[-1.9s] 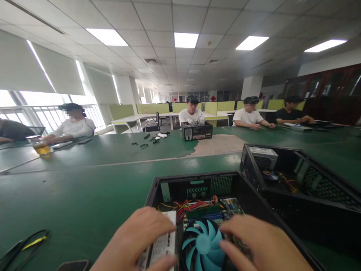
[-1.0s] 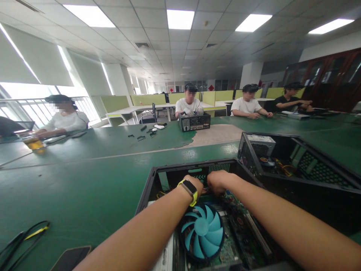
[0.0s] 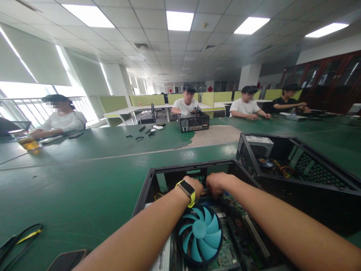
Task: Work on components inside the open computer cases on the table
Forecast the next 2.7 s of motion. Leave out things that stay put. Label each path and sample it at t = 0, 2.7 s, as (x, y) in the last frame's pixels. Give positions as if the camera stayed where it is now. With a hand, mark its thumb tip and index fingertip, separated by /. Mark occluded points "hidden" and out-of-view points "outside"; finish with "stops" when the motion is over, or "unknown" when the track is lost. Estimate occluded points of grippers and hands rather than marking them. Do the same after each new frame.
black computer case with teal fan: (202, 217) (192, 186)
left hand: (195, 202)/(197, 195) (161, 194)/(163, 182)
right hand: (220, 203)/(214, 195) (197, 193)/(194, 180)

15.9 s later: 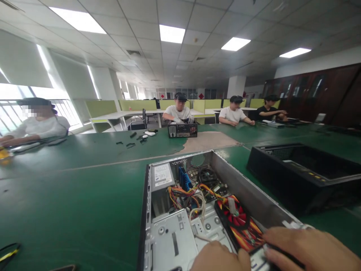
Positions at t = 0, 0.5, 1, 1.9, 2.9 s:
left hand: outside/(236, 267) (227, 213)/(218, 209) unknown

